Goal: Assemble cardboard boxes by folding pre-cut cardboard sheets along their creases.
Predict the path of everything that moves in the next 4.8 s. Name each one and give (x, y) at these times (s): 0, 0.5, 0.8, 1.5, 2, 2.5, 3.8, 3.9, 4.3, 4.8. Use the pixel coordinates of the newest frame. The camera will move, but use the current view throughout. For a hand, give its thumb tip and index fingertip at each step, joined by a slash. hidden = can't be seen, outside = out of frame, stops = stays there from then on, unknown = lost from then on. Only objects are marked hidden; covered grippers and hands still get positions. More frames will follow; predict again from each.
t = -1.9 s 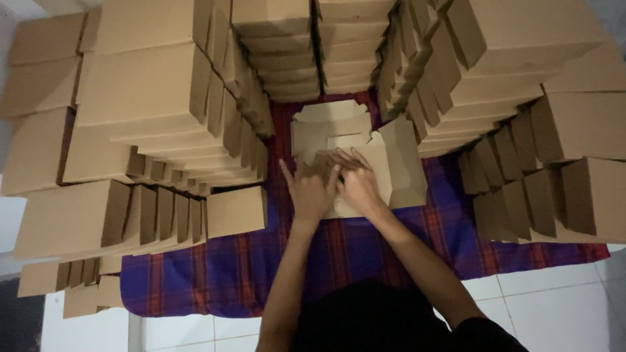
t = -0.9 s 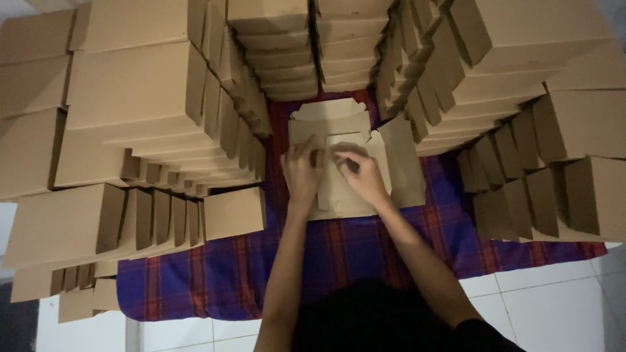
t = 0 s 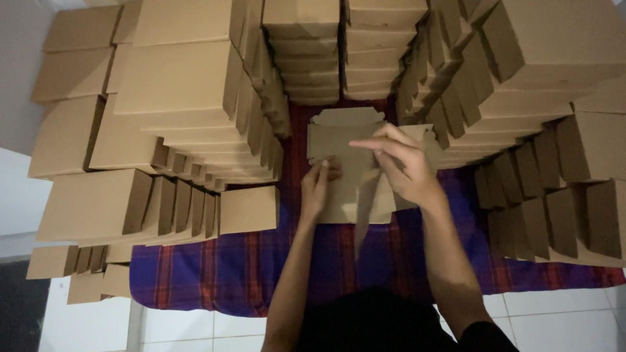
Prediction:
flat pre-cut cardboard sheet: (379, 181) (347, 170) (344, 148) (326, 159) (324, 160) (324, 166) stops
left hand: (324, 161)/(336, 159) (311, 167)/(320, 163) (263, 186)/(282, 168) (293, 186)/(266, 152) (291, 186)/(277, 158) (356, 188)/(353, 172) (368, 170)/(368, 157) stops
right hand: (375, 145)/(352, 142) (398, 126)/(396, 110) (395, 136)/(400, 136) (380, 166)/(386, 162) (361, 141)/(361, 127) (369, 149)/(364, 144) (370, 152)/(361, 144) (372, 150)/(364, 146) (380, 147)/(375, 138) (376, 149)/(369, 141)

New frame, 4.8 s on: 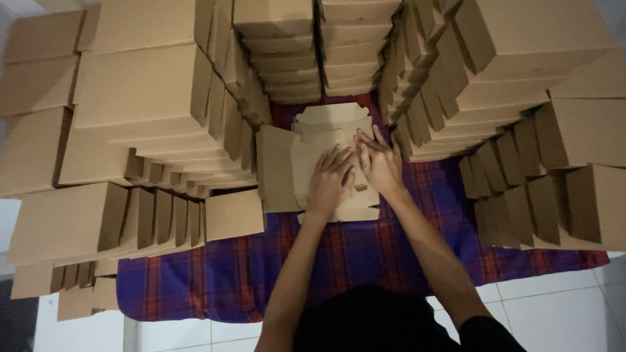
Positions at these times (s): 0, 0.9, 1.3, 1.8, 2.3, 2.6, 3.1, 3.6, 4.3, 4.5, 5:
left hand: (353, 170)/(355, 156) (354, 170)/(356, 153) (354, 171)/(356, 156) (354, 170)/(356, 156) (354, 170)/(356, 154) (355, 170)/(356, 154) (354, 170)/(357, 156) (354, 171)/(355, 155) (354, 170)/(355, 153) (352, 169)/(353, 153) (366, 145)/(362, 158)
right hand: (362, 146)/(355, 139) (363, 145)/(357, 139) (357, 149)/(349, 144) (363, 144)/(356, 136) (364, 145)/(358, 139) (355, 148)/(350, 141) (362, 146)/(355, 141) (368, 146)/(363, 140) (359, 154)/(351, 150) (357, 153)/(352, 150) (358, 166)/(360, 158)

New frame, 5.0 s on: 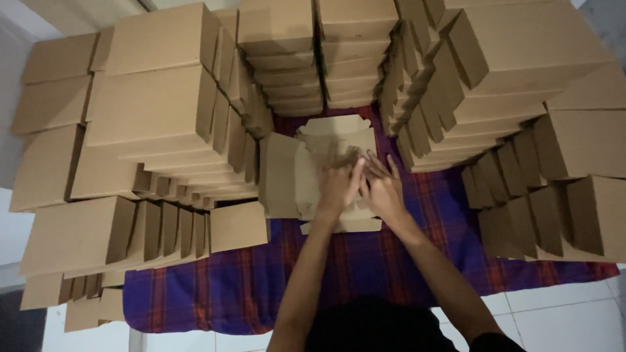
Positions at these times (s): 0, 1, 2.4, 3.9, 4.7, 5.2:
left hand: (365, 154)/(362, 167) (371, 160)/(354, 148) (377, 161)/(355, 175) (377, 151)/(367, 147) (328, 161)/(321, 146) (327, 160)/(320, 145)
right hand: (358, 175)/(360, 167) (357, 180)/(358, 166) (357, 173)/(358, 167) (363, 173)/(361, 169) (361, 174)/(361, 169) (353, 157)/(353, 141)

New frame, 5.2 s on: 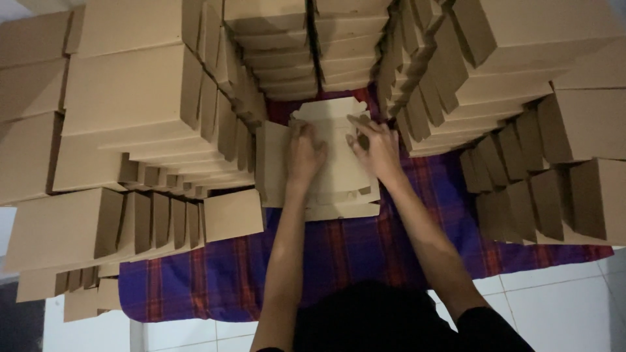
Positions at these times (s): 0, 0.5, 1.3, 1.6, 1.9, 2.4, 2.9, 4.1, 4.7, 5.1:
flat pre-cut cardboard sheet: (313, 164) (312, 168) (316, 177) (315, 177) (317, 176) stops
left hand: (323, 143)/(315, 127) (321, 141)/(313, 126) (329, 159)/(331, 149) (335, 168)/(330, 153) stops
right hand: (349, 139)/(349, 122) (345, 142)/(348, 130) (350, 159)/(348, 149) (336, 157)/(334, 146) (348, 155)/(344, 144) (333, 159)/(330, 154) (338, 146)/(338, 139) (358, 148)/(359, 133) (356, 151)/(354, 138) (329, 157)/(334, 153)

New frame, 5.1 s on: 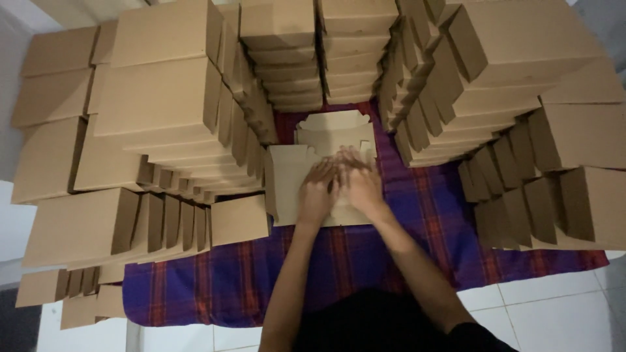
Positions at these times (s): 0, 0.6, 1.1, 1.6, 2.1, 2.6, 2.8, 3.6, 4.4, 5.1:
right hand: (332, 169)/(337, 165) (338, 166)/(340, 159) (340, 165)/(343, 157) (357, 164)/(357, 153) (349, 166)/(348, 157) (335, 163)/(336, 158) (357, 164)/(355, 150) (357, 166)/(355, 155) stops

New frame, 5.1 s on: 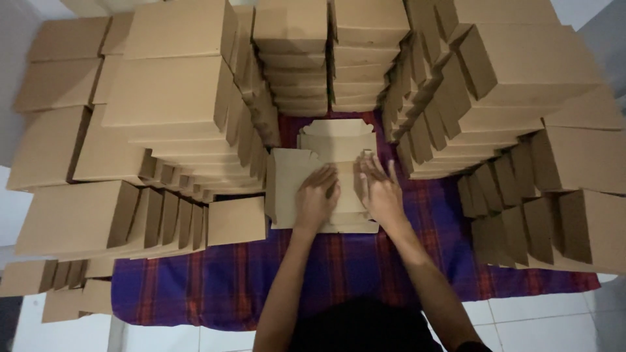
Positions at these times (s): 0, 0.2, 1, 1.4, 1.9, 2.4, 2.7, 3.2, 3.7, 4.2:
left hand: (339, 183)/(337, 174) (339, 183)/(337, 172) (347, 176)/(335, 179) (356, 181)/(344, 173) (367, 175)/(360, 164) (341, 161)/(334, 163) (360, 180)/(353, 163) (358, 165)/(350, 158) (347, 181)/(330, 169) (357, 176)/(350, 165)
right hand: (361, 173)/(361, 164) (354, 183)/(353, 168) (357, 186)/(354, 170) (358, 188)/(356, 177) (354, 193)/(352, 179) (353, 186)/(350, 171) (353, 191)/(350, 178) (356, 185)/(353, 174) (363, 186)/(358, 175) (365, 183)/(361, 170)

